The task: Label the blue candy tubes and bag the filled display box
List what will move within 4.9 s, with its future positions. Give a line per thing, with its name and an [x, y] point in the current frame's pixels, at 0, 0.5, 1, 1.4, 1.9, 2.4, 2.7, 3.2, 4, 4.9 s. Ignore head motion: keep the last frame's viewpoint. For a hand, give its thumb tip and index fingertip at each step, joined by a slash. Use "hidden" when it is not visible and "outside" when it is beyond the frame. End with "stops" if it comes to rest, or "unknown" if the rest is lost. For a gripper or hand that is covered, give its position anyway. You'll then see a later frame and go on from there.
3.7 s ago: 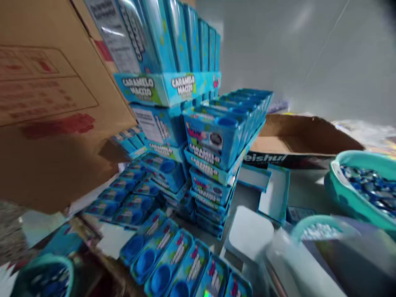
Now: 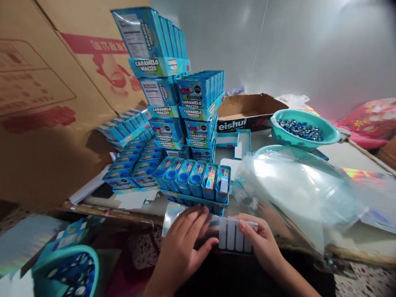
holographic sticker sheet: [210, 229] [217, 237] [221, 244] [221, 242] [262, 217] [301, 192] [324, 178] [341, 179] stops
holographic sticker strip: hidden hidden hidden hidden hidden [174, 210] [185, 220] [194, 214] [189, 188] [195, 180]
left hand: [212, 237]/[208, 212] [196, 228]/[201, 218] [225, 240]/[230, 225] [222, 242]/[230, 238] [183, 246]/[165, 240] [178, 209]/[151, 185] [188, 210]/[159, 181] [199, 203]/[158, 158] [195, 193]/[190, 195] [196, 186]/[182, 198]
right hand: [237, 221]/[228, 224] [252, 226]/[244, 226] [253, 238]/[243, 232] [256, 228]/[245, 233] unknown

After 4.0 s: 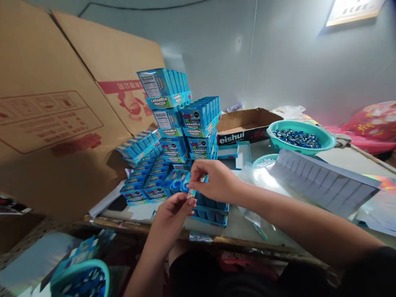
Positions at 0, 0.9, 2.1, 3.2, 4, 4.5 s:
holographic sticker sheet: [323, 181] [323, 181] [323, 181] [330, 184] [331, 193] [332, 207]
holographic sticker strip: [192, 196] [198, 189] stops
left hand: [196, 198]/[193, 201] [197, 193]/[187, 205] [247, 255]/[236, 261] [315, 220]/[322, 213] [299, 204]/[316, 198] [312, 201]/[324, 199]
right hand: [188, 186]/[194, 184] [199, 180]/[203, 177] [339, 197]/[337, 168] [361, 200]/outside [342, 236]/[352, 215] [356, 235]/[350, 218]

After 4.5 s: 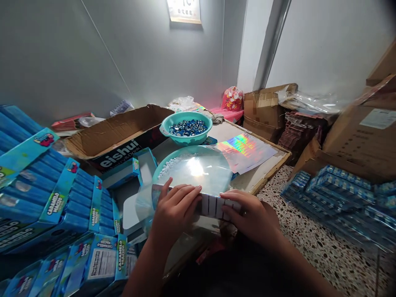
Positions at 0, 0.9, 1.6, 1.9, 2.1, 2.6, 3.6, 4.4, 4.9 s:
holographic sticker sheet: [199, 203] [194, 206] [200, 174] [182, 175] [185, 177] stops
left hand: [196, 197]/[202, 190] [193, 209]/[199, 203] outside unknown
right hand: [226, 205]/[218, 196] [223, 205]/[216, 201] [215, 177]/[214, 166] [183, 185]/[170, 180] [73, 265]/[40, 265] unknown

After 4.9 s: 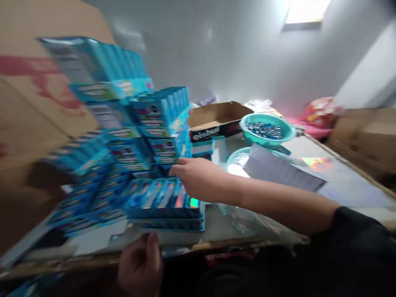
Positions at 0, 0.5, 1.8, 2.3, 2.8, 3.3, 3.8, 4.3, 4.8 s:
holographic sticker sheet: [282, 172] [277, 174] [275, 189] [273, 187] [268, 184] [286, 195] [276, 201] [258, 201] [273, 182]
right hand: [186, 177]/[172, 176] [293, 191]/[287, 183] [328, 203]/[319, 192] [309, 207]/[311, 190] [289, 219]/[288, 202] [331, 201]/[331, 197] [289, 201]/[281, 191] [273, 198]/[262, 197] [282, 181]/[283, 176]

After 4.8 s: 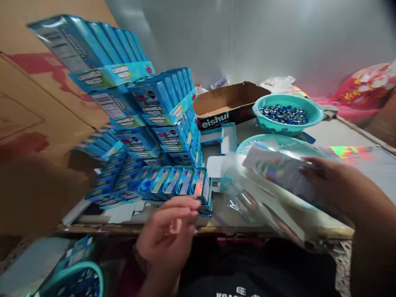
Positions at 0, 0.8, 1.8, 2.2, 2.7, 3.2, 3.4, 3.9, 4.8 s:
holographic sticker sheet: [286, 173] [286, 165] stops
holographic sticker strip: hidden [137, 189] [95, 221] [97, 218] [112, 184] [115, 191] [126, 187] [132, 187] [117, 188]
left hand: [192, 209]/[189, 212] [131, 194]/[128, 197] [12, 237]/[77, 211] [44, 223]/[69, 207] [70, 213]/[123, 191] [117, 195]/[132, 190] [125, 193]/[138, 192] [126, 197]/[137, 195] [121, 201]/[128, 193]
right hand: [298, 172]/[299, 167] [139, 183]/[143, 177] [102, 229]/[105, 225] [79, 208]/[87, 208] [98, 183]/[118, 183] [94, 187]/[121, 183] [114, 173]/[132, 178] [131, 173]/[142, 177] [92, 177]/[122, 181]

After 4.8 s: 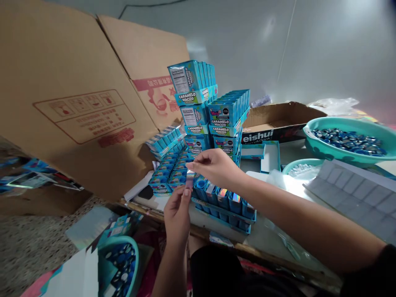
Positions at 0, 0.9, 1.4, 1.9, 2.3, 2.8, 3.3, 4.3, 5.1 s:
holographic sticker sheet: [356, 196] [356, 196] [356, 196] [356, 196] [356, 196] [356, 196] [356, 196] hidden outside
holographic sticker strip: [189, 179] [198, 185] [198, 186] [199, 187] [198, 187] [198, 188] [199, 187] [208, 191] hidden
left hand: [188, 191]/[189, 186] [195, 193]/[197, 201] [193, 196]/[195, 205] [193, 197]/[196, 205] [192, 197]/[197, 204] [192, 199]/[196, 207] [195, 198]/[199, 206] [208, 197]/[200, 179] unknown
right hand: [183, 167]/[200, 174] [200, 172]/[205, 177] [201, 172]/[204, 175] [201, 173]/[206, 177] [201, 172]/[206, 178] [199, 174]/[205, 178] [200, 175]/[206, 179] [215, 170]/[209, 170] outside

